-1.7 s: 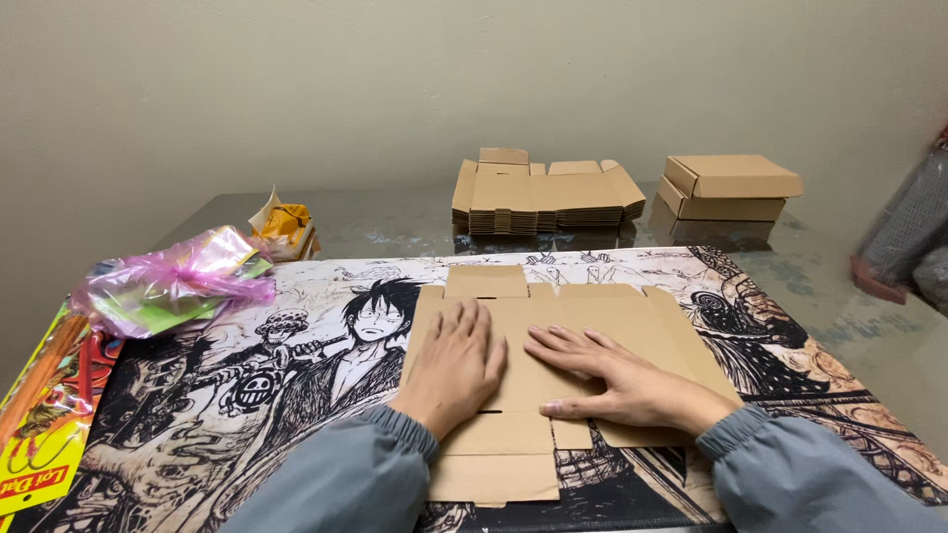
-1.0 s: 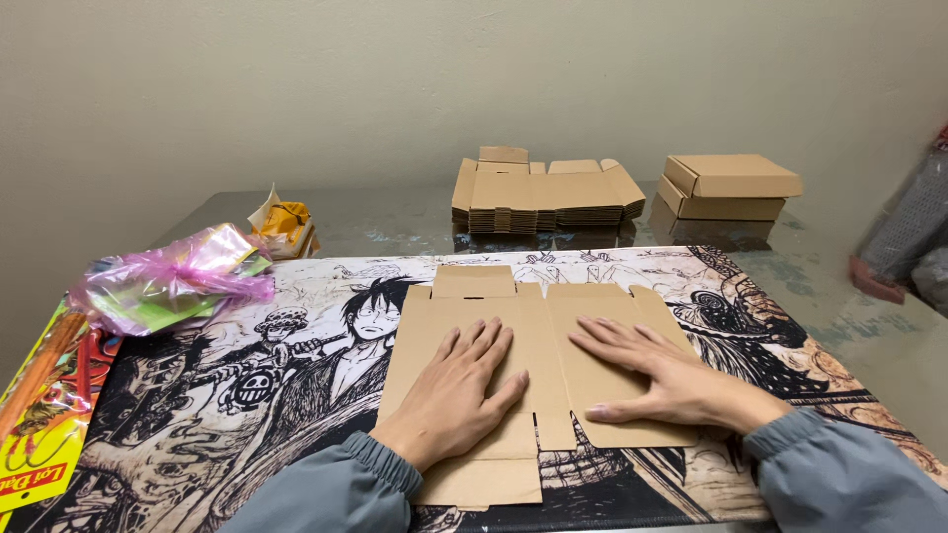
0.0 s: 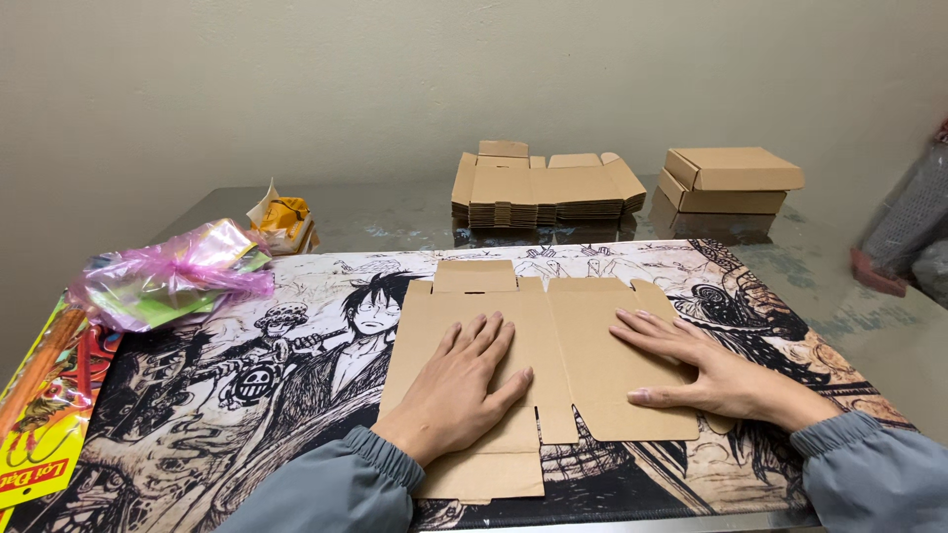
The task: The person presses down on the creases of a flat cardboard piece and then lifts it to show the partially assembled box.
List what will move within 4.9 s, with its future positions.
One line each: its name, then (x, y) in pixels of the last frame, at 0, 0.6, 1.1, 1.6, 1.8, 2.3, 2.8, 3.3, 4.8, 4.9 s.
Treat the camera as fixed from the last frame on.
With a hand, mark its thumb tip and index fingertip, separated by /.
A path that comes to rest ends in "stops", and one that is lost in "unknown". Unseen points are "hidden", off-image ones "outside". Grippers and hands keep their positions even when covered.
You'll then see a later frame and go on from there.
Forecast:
left hand: (531, 375)/(512, 323) (532, 375)/(512, 323) (531, 375)/(513, 323) (546, 379)/(527, 323) (549, 378)/(528, 325) (620, 384)/(593, 327) (626, 390)/(596, 328) (624, 388)/(597, 323) (599, 407)/(580, 348) (568, 402)/(552, 345)
right hand: (637, 399)/(608, 327) (635, 400)/(608, 327) (634, 399)/(609, 328) (632, 400)/(607, 327) (632, 400)/(608, 326) (630, 402)/(609, 327) (629, 401)/(609, 328) (699, 402)/(660, 337) (589, 286)/(625, 282) (592, 289)/(624, 287)

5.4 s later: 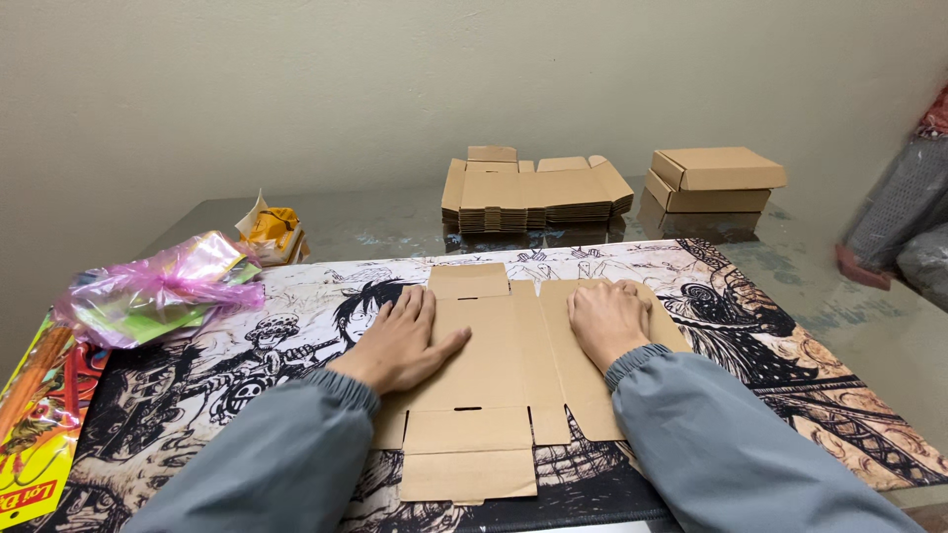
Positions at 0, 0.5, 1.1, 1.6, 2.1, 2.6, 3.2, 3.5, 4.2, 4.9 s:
left hand: (472, 327)/(433, 296) (487, 305)/(443, 281) (485, 305)/(449, 282) (485, 304)/(449, 282) (486, 304)/(449, 281) (486, 305)/(450, 281) (486, 304)/(450, 282) (486, 305)/(450, 282) (486, 305)/(449, 283) (488, 321)/(466, 293)
right hand: (580, 296)/(592, 314) (577, 296)/(588, 318) (560, 294)/(576, 319) (550, 296)/(571, 320) (551, 295)/(573, 318) (551, 294)/(572, 317) (551, 295)/(571, 317) (552, 295)/(570, 316) (521, 311)/(535, 317) (486, 308)/(496, 285)

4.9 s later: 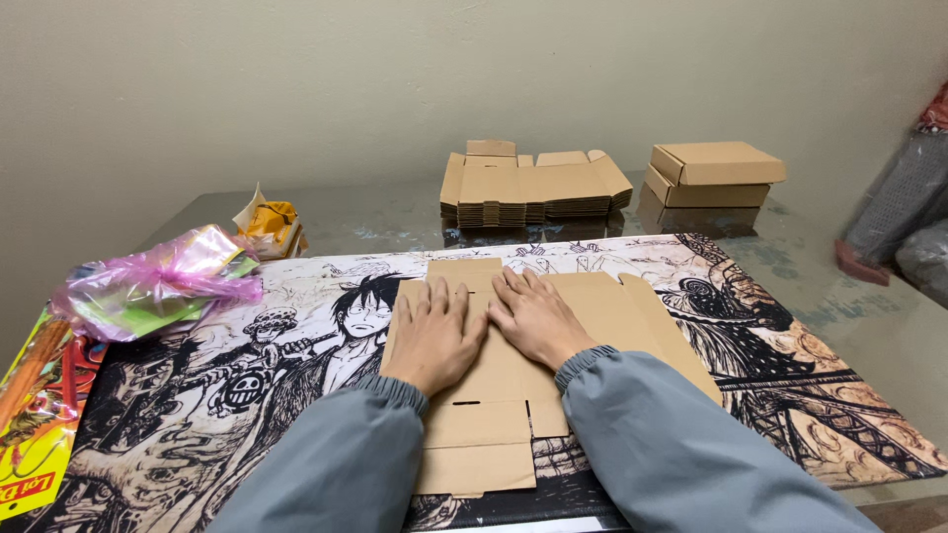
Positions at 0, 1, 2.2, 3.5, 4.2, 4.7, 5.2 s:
left hand: (486, 314)/(464, 287) (486, 378)/(480, 330) stops
right hand: (484, 302)/(494, 279) (564, 321)/(565, 285) (641, 336)/(653, 303) stops

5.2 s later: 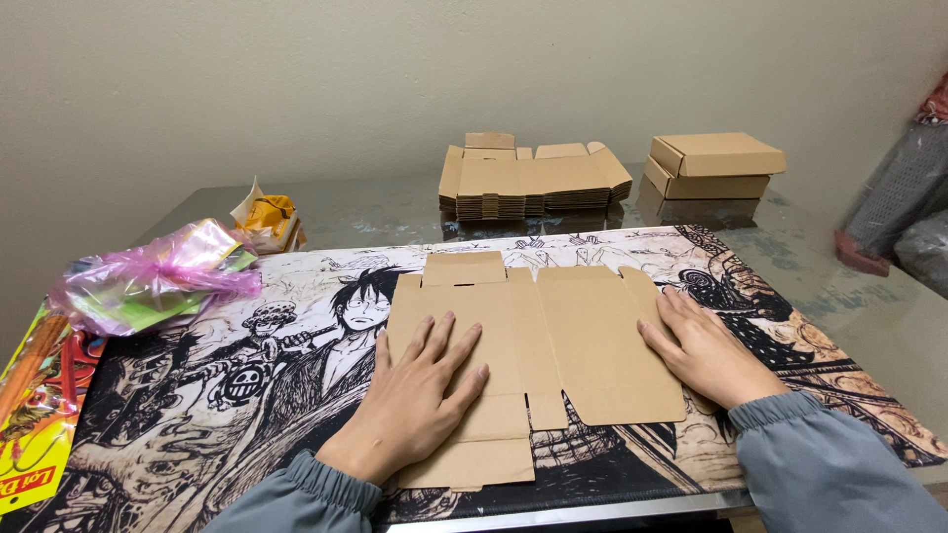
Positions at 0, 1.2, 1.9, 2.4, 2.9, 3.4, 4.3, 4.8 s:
left hand: (485, 372)/(480, 323) (485, 372)/(480, 324) (485, 372)/(479, 324) (486, 372)/(480, 325) (485, 372)/(480, 324) (485, 371)/(480, 324) (475, 361)/(442, 307) (423, 315)/(420, 293)
right hand: (641, 329)/(652, 292) (641, 328)/(651, 294) (640, 328)/(653, 291) (641, 328)/(654, 292) (640, 328)/(653, 295) (640, 328)/(653, 293) (642, 322)/(672, 314) (664, 302)/(667, 299)

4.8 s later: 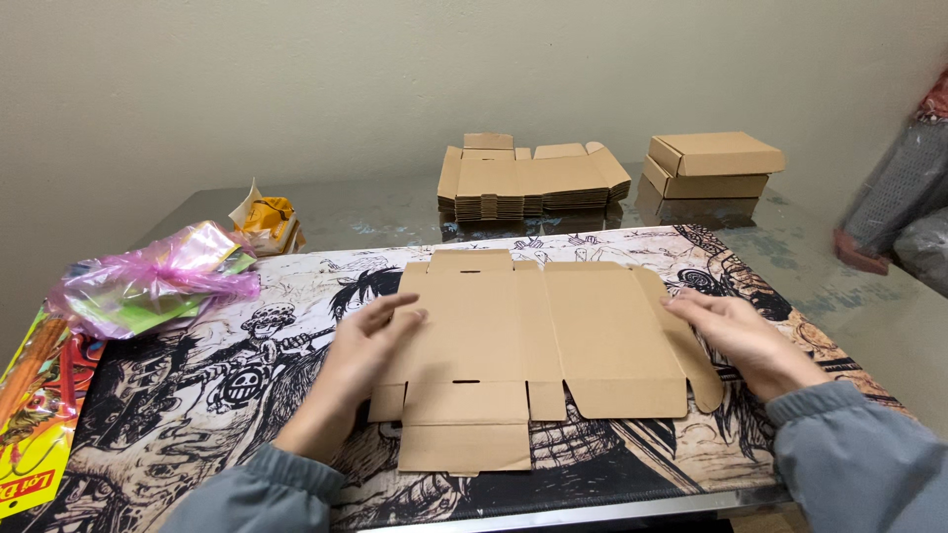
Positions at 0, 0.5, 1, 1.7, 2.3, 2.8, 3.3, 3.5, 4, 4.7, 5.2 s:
flat brown cardboard box blank: (521, 335) (531, 278) (551, 210) (511, 211) (529, 193) (520, 182) (521, 180) (522, 180) (516, 177) (515, 181) (511, 182)
left hand: (422, 316)/(418, 294) (351, 328)/(401, 256) (380, 282)/(398, 306) (475, 327)/(484, 325) (469, 338)/(410, 322) (467, 333)/(447, 331) (471, 333)/(451, 330) (468, 332)/(455, 326) (467, 331)/(452, 325) (466, 332)/(442, 331) (467, 332)/(434, 336)
right hand: (663, 302)/(667, 299) (771, 244)/(726, 245) (872, 172)/(788, 156) (590, 333)/(572, 305) (610, 302)/(606, 299) (614, 301)/(614, 293) (620, 300)/(619, 293) (620, 301)/(622, 301) (623, 299)/(628, 291) (621, 299)/(621, 295) (617, 300)/(617, 293)

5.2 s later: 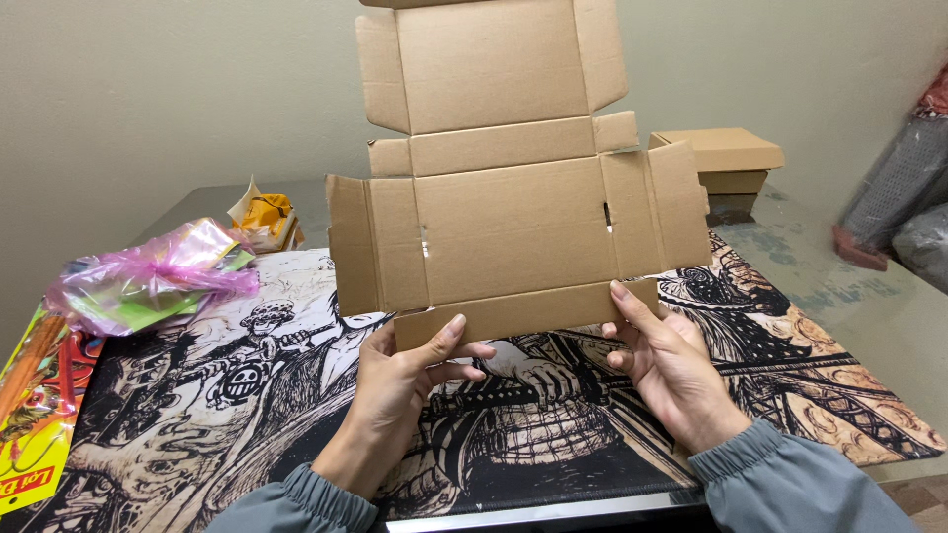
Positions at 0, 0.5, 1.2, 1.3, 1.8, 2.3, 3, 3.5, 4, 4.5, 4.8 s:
flat brown cardboard box blank: (508, 176) (511, 183) (512, 180) (512, 180) (519, 177) (520, 179) (519, 186) (519, 188) (517, 190) (519, 187) (525, 187)
left hand: (465, 327)/(432, 331) (468, 329)/(452, 326) (468, 329)/(457, 322) (468, 329)/(454, 327) (471, 329)/(466, 324) (474, 330)/(467, 319) (479, 332)/(473, 320) stops
right hand: (615, 294)/(615, 288) (622, 293)/(626, 291) (613, 294)/(612, 289) (613, 295)/(616, 289) (625, 292)/(623, 286) (627, 289)/(626, 288) (631, 290)/(636, 285) (630, 289)/(630, 283) (627, 288)/(631, 284) (629, 290)/(629, 285) (638, 287)/(641, 286)

